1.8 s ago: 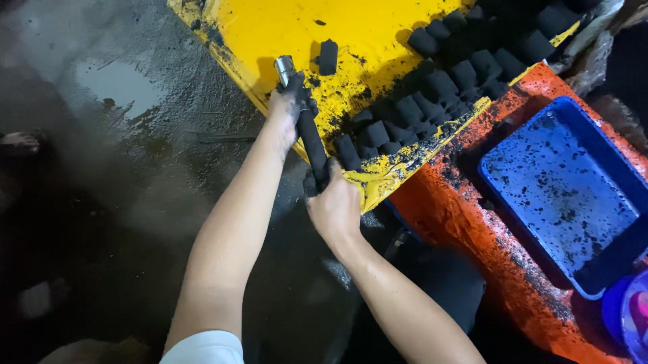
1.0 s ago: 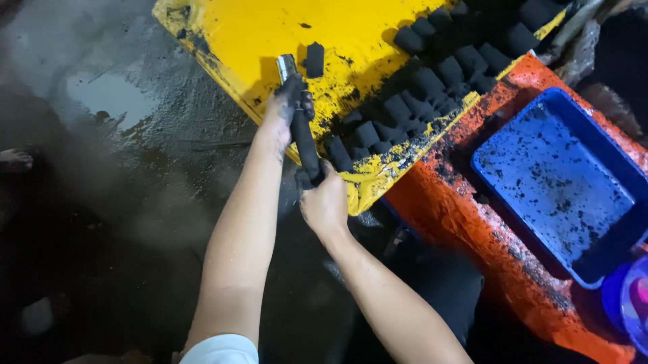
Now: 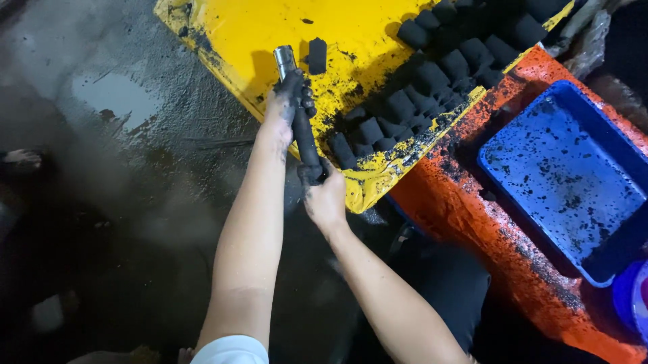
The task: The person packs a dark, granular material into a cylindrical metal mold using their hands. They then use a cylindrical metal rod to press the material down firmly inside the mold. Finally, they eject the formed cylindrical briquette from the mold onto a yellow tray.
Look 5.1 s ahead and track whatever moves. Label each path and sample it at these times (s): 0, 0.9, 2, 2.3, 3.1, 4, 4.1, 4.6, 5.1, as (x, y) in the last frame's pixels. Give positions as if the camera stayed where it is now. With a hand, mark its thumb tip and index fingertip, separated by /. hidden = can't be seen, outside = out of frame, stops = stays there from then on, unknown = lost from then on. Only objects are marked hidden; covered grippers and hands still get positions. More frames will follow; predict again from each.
shiny metal tube mold: (291, 76) (290, 89) (289, 94) (287, 97) (297, 108) (300, 114) (299, 114) (317, 137) (499, 183)
black cylindrical rod: (307, 144) (304, 147) (300, 149) (299, 151) (303, 147) (306, 144) (305, 144) (327, 176) (501, 232)
small black disc: hidden hidden hidden hidden hidden hidden hidden (307, 97) (514, 135)
left hand: (300, 73)/(302, 87) (299, 87)/(297, 101) (300, 93)/(299, 104) (300, 96)/(298, 104) (303, 103)/(308, 114) (313, 107)/(312, 126) (312, 106)/(311, 128) (328, 125)/(327, 134) (530, 160)/(518, 163)
right hand: (304, 165)/(305, 165) (296, 170)/(301, 166) (292, 170)/(296, 170) (289, 166)/(290, 167) (296, 160)/(298, 159) (306, 154)/(296, 161) (308, 153)/(298, 159) (316, 177)/(319, 177) (482, 221)/(491, 221)

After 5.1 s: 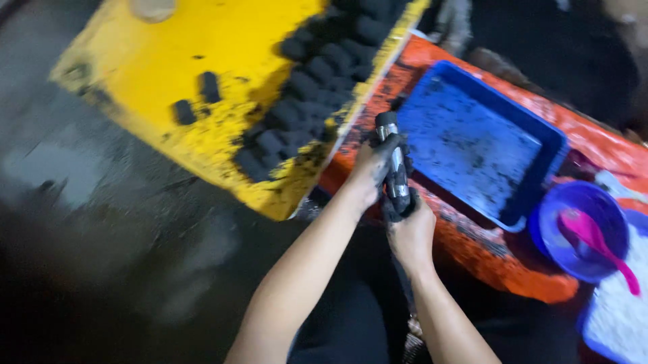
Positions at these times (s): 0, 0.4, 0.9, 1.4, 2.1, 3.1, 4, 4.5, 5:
shiny metal tube mold: (393, 162) (444, 168) (476, 171) (469, 160) (464, 140) (449, 106) (488, 145) (483, 142) (463, 147)
black cylindrical rod: (402, 204) (463, 203) (485, 208) (483, 203) (492, 198) (497, 203) (532, 186) (559, 181) (557, 176)
small black disc: (385, 118) (459, 129) (495, 133) (457, 113) stops
left hand: (408, 137)/(404, 141) (465, 150)/(460, 156) (497, 157)/(489, 157) (488, 144)/(480, 149) (482, 123)/(472, 126) (470, 78)/(445, 78) (506, 148)/(514, 124) (496, 160)/(493, 137) (462, 158)/(469, 139)
right hand: (384, 199)/(393, 197) (447, 202)/(476, 190) (467, 204)/(467, 199) (471, 221)/(491, 213) (490, 233)/(508, 223) (495, 233)/(510, 214) (500, 218)/(530, 195) (531, 179)/(552, 161) (500, 145)/(503, 129)

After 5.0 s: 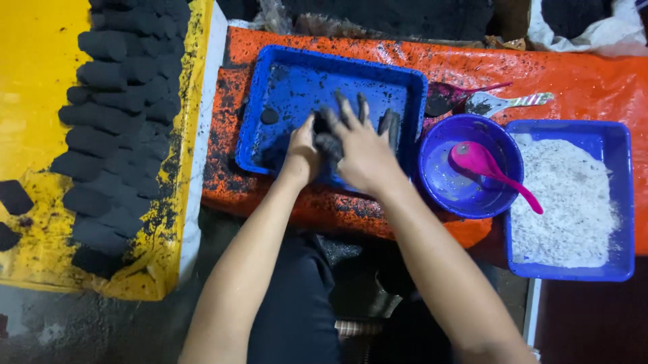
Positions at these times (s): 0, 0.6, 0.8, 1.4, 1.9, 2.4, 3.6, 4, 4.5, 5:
shiny metal tube mold: (322, 131) (327, 97) (370, 81) (353, 106) (322, 126) (317, 114) (341, 108) (346, 88) (353, 112) (373, 113)
left hand: (326, 144)/(324, 121) (352, 108)/(346, 65) (283, 89)/(272, 66) (333, 140)/(306, 110) (338, 129)/(316, 98) (329, 124)/(314, 114) (277, 118)/(272, 100) (315, 121)/(306, 118) (316, 133)/(317, 131) (324, 138)/(319, 134)
right hand: (316, 138)/(325, 111) (339, 113)/(322, 94) (337, 92)/(354, 65) (360, 90)/(366, 105) (340, 103)/(330, 120) (329, 138)/(327, 102) (325, 121)/(338, 97) (344, 92)/(376, 56) (379, 105)/(378, 110) (380, 118)/(392, 118)

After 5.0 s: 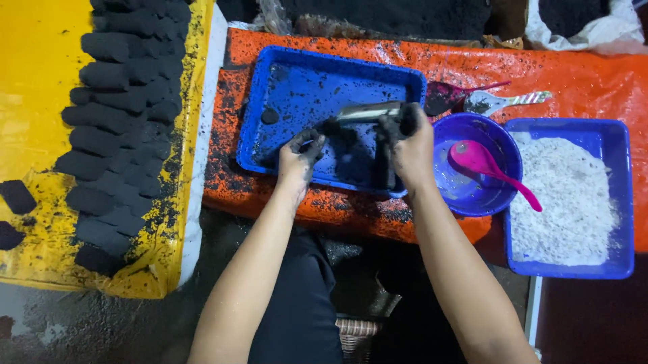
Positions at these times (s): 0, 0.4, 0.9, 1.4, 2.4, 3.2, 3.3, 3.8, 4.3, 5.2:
shiny metal tube mold: (373, 113) (396, 103) stops
black cylindrical rod: (386, 162) (386, 162) (386, 162) (386, 162) (367, 150) (377, 148) (379, 146) (389, 139) (389, 146) (389, 146)
black cylindrical briquette: (8, 236) (8, 236) (8, 236) (8, 236) outside (36, 178) (143, 162) (312, 130) (314, 128) (313, 133)
left hand: (325, 139)/(319, 134) (286, 144)/(286, 134) (267, 162)/(271, 154) (203, 231)/(209, 224) (19, 249)/outside (74, 187)/(20, 161) (160, 187)/(144, 167) (307, 133)/(318, 120) (274, 126)/(280, 116) (301, 156)/(288, 117)
right hand: (380, 118)/(391, 118) (400, 133)/(402, 108) (417, 117)/(417, 115) (393, 149)/(422, 122) (364, 189)/(366, 175) (373, 183)/(377, 173) (372, 180)/(378, 169) (372, 167)/(377, 154) (302, 133)/(317, 111) (335, 147)/(317, 118)

